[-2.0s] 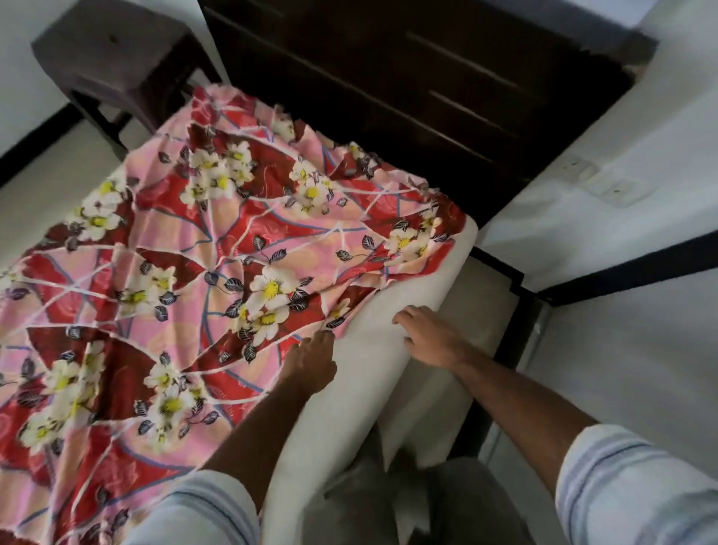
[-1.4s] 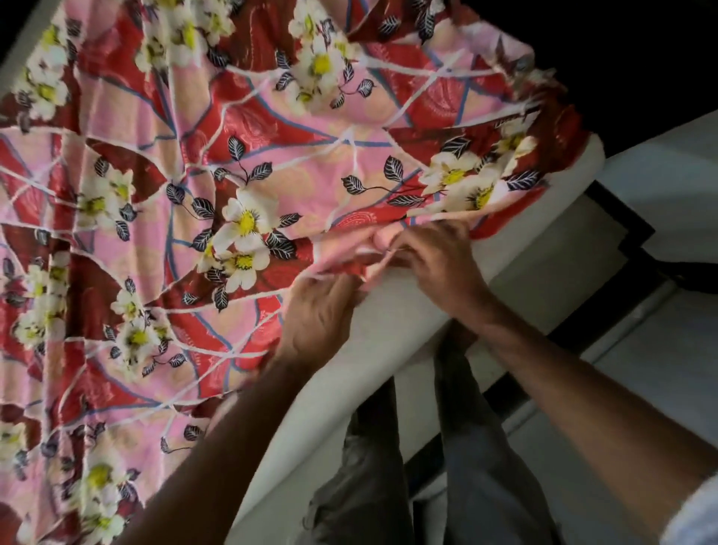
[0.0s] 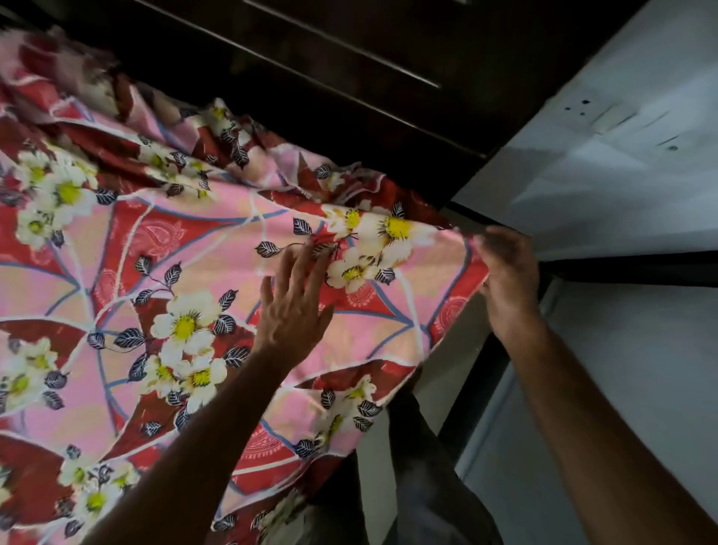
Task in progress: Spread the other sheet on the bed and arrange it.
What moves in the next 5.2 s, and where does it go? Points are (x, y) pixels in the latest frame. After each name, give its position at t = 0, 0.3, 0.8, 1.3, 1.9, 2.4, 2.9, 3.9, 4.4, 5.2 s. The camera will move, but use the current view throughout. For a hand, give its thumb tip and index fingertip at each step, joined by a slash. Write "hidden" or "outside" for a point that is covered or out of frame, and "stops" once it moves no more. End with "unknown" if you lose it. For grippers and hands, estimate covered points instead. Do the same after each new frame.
pink and red floral bedsheet: (179, 292) (178, 288) (177, 271) (211, 250) (181, 275) (82, 437) stops
left hand: (330, 307)/(319, 253) (335, 331)/(338, 276) (326, 215)/(293, 160) (302, 163)/(313, 122) (300, 254)/(309, 240) (256, 334)/(240, 279) (162, 532)/(167, 498) outside outside outside
right hand: (473, 241)/(489, 235) (495, 291)/(487, 284) (418, 186)/(421, 195) (474, 211)/(484, 193) (443, 277)/(434, 280) (333, 300)/(306, 258) (245, 378)/(208, 359) outside outside outside

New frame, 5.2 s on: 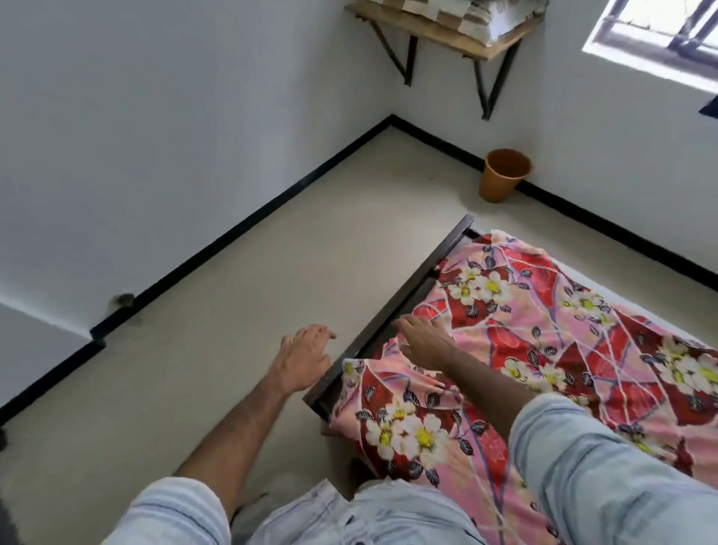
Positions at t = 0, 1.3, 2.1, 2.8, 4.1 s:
pink and red floral bedsheet: (550, 371) (550, 371) (525, 269) (496, 273) (491, 275)
left hand: (327, 353)/(334, 334) (385, 186)/(400, 188) (482, 238)/(493, 234) (478, 240)/(479, 242) (483, 232)/(479, 229)
right hand: (402, 346)/(395, 323) (416, 238)/(425, 236) (475, 255)/(495, 272) (473, 258)/(494, 272) (472, 247)/(489, 259)

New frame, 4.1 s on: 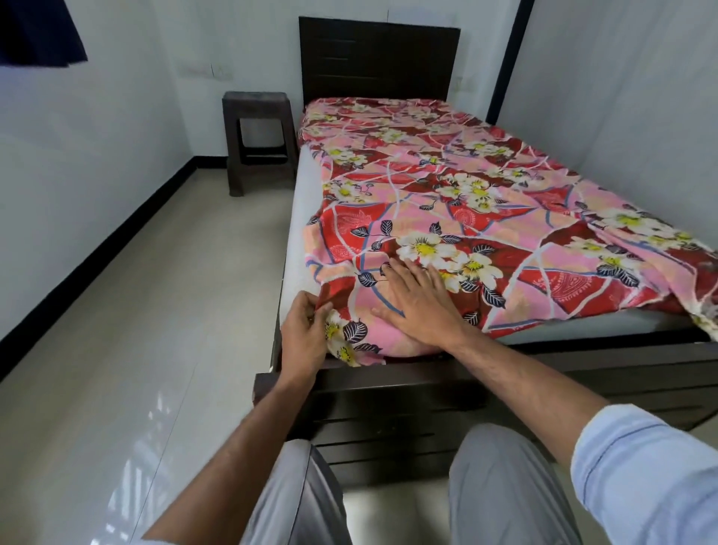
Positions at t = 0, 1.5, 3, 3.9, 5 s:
pink and red floral bedsheet: (460, 208) (455, 209) (479, 163) (563, 183) (396, 202)
left hand: (327, 303)/(325, 312) (243, 259)/(233, 256) (426, 309)/(428, 278) (616, 302)/(612, 264) (306, 301)/(288, 313)
right hand: (375, 307)/(388, 263) (378, 314)/(373, 266) (588, 306)/(571, 270) outside (380, 276)/(352, 262)

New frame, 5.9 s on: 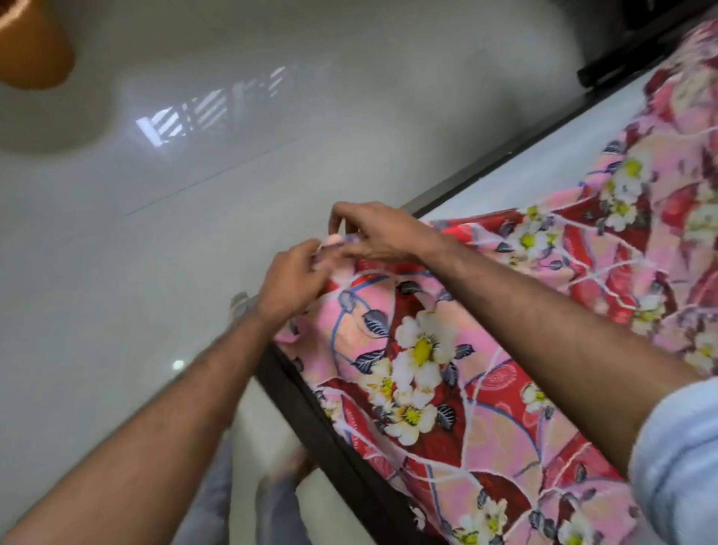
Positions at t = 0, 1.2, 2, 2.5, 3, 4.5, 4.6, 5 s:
pink and red floral bedsheet: (538, 348) (592, 289) (519, 393) (507, 399) (496, 404) (573, 543) outside outside
left hand: (331, 268)/(328, 259) (323, 297)/(294, 263) (326, 326)/(339, 322) unknown
right hand: (333, 255)/(337, 234) (466, 238)/(471, 205) (400, 447)/(384, 430) unknown

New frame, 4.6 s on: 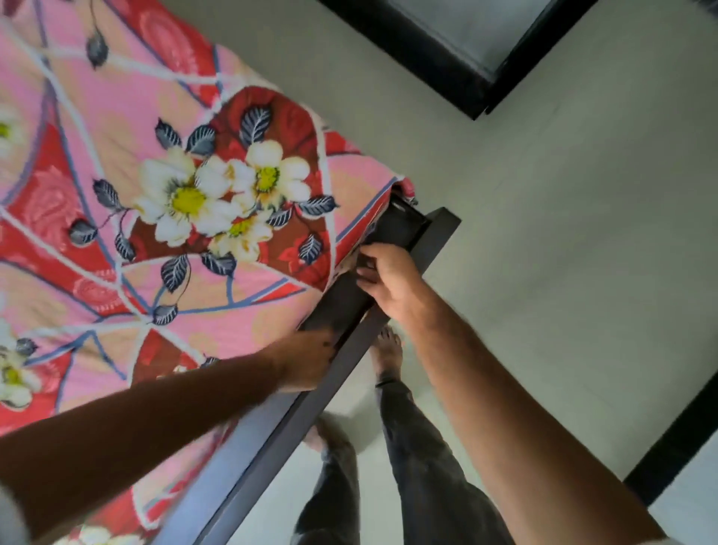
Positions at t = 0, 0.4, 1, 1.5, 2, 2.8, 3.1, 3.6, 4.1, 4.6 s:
pink and red floral bedsheet: (157, 247) (150, 200) (189, 178) (189, 195) (190, 212) (138, 203) (104, 186) (54, 240) stops
left hand: (282, 371)/(283, 373) (325, 213)/(359, 148) (385, 146)/(356, 160) (395, 162)/(371, 179) (402, 187)/(376, 185) (399, 184)/(378, 186) (384, 198)/(376, 197) (214, 359)/(173, 305) outside outside
right hand: (359, 257)/(355, 252) (411, 185)/(419, 157) (377, 160)/(365, 185) (383, 178)/(370, 193) (374, 198)/(356, 202) (381, 198)/(379, 192) (417, 152)/(408, 160) (187, 253)/(158, 226) outside outside

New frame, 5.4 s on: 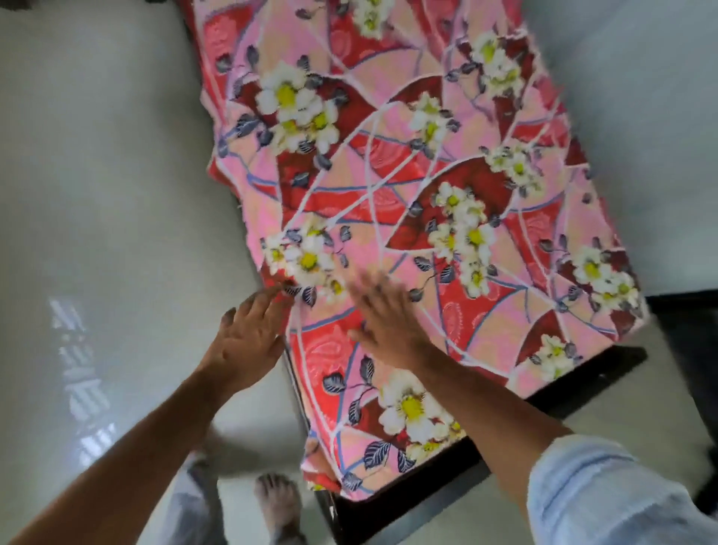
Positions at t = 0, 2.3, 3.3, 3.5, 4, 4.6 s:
pink and red floral bedsheet: (415, 214) (415, 214) (415, 214) (415, 214) (415, 214) (440, 258)

